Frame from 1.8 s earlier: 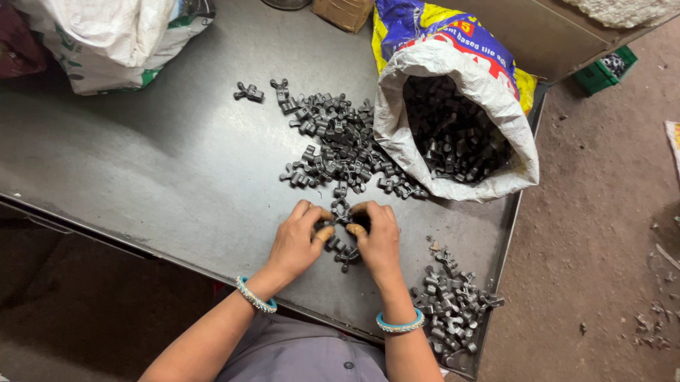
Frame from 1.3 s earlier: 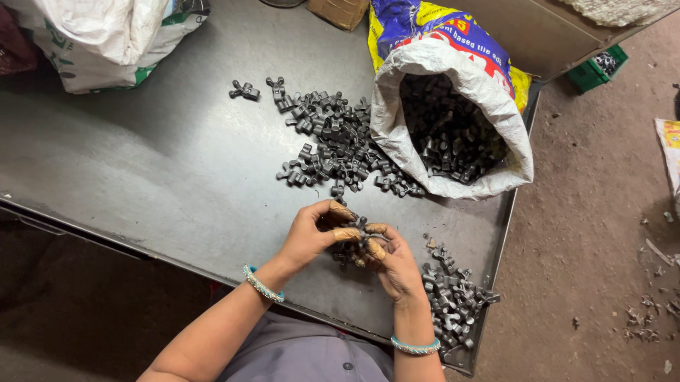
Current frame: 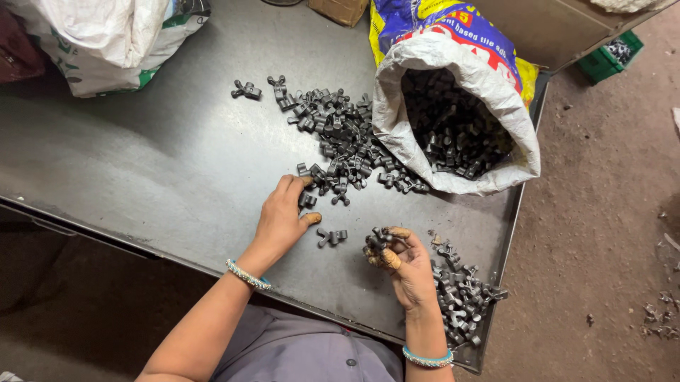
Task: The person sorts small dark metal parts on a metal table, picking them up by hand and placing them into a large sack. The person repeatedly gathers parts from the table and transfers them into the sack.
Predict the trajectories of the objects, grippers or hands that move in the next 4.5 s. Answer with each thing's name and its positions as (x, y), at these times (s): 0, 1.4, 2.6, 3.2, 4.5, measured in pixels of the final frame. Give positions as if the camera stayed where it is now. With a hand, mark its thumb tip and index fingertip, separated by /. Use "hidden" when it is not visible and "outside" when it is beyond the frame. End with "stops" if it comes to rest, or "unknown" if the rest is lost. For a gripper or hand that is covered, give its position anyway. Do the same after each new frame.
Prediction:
handful of dark metal parts: (379, 242) (371, 237) (378, 230) (329, 207) (449, 145)
small dark metal part: (248, 91) (248, 91) (288, 121) (298, 191) (305, 201)
left hand: (318, 217)/(309, 183) (339, 231)/(333, 206) (298, 161)/(305, 103) (309, 213)/(304, 158) (306, 209)/(294, 182)
right hand: (386, 252)/(390, 235) (385, 242)/(382, 230) (395, 230)/(385, 220) (343, 215)/(329, 194) (445, 181)/(467, 171)

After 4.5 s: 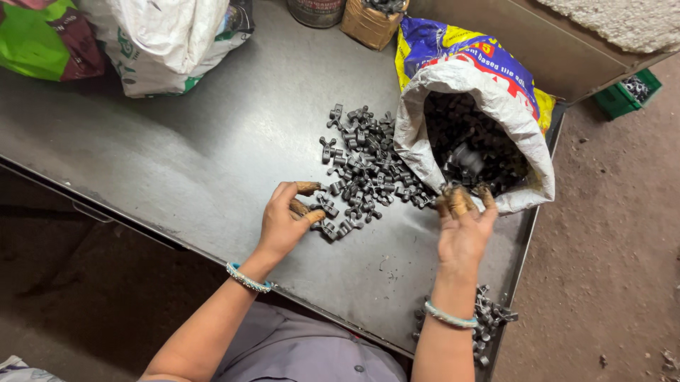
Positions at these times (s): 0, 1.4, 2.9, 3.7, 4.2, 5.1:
small dark metal part: hidden (351, 239) (381, 261) (383, 262) (345, 193) hidden
left hand: (324, 214)/(314, 188) (360, 252)/(358, 232) (370, 263)/(385, 235) (379, 263)/(388, 236) (368, 193)/(363, 186) (337, 151)/(333, 103)
right hand: (461, 197)/(482, 190) (386, 269)/(412, 254) (390, 282)/(401, 269) (395, 284)/(396, 276) (378, 263)/(400, 245) (378, 249)/(390, 235)

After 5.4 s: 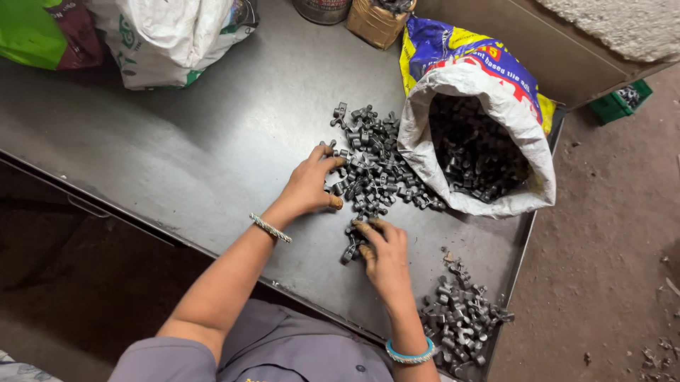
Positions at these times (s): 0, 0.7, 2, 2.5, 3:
handful of dark metal parts: (361, 236) (382, 239) (383, 252) (390, 260) (477, 181)
left hand: (347, 207)/(349, 156) (349, 235)/(352, 207) (350, 246)/(361, 228) (373, 262)/(375, 250) (354, 230)/(350, 223)
right hand: (365, 245)/(363, 221) (380, 248)/(393, 235) (383, 264)/(398, 240) (399, 266)/(403, 253) (434, 226)/(449, 208)

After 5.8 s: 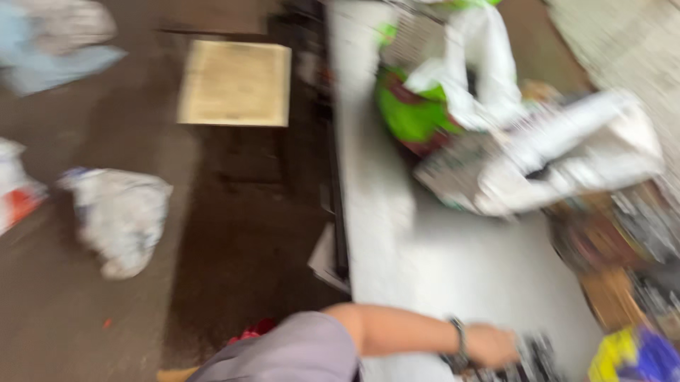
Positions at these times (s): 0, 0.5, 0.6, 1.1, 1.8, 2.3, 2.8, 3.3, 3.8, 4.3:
left hand: (511, 365)/(511, 362) outside/(466, 373) outside/(465, 379) outside outside outside/(465, 374) outside outside outside outside
right hand: outside/(440, 364) outside outside outside outside outside outside outside outside outside

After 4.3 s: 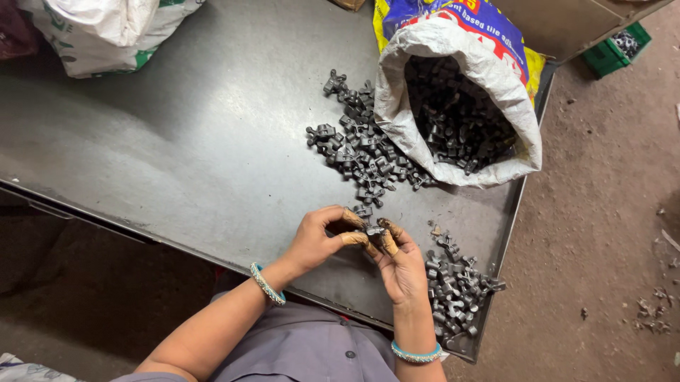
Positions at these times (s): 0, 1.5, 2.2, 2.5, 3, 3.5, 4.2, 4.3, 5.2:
small dark metal part: (373, 230) outside hidden hidden hidden hidden hidden hidden hidden
handful of dark metal parts: hidden (350, 216) (350, 243) (369, 248) (374, 247) (356, 212) (349, 251) (368, 247) (357, 201)
left hand: (360, 236)/(361, 223) outside (352, 144)/(345, 80) (344, 178)/(335, 118) (318, 205)/(314, 164) (326, 205)/(325, 157) (325, 221)/(323, 159) (324, 219)/(322, 169) (332, 208)/(324, 173)
right hand: (388, 235)/(384, 224) (333, 234)/(338, 209) (345, 261)/(357, 235) (364, 256)/(375, 239) (392, 246)/(380, 239) (354, 230)/(364, 205) (339, 254)/(351, 239) (352, 248)/(362, 234) (374, 213)/(360, 191)

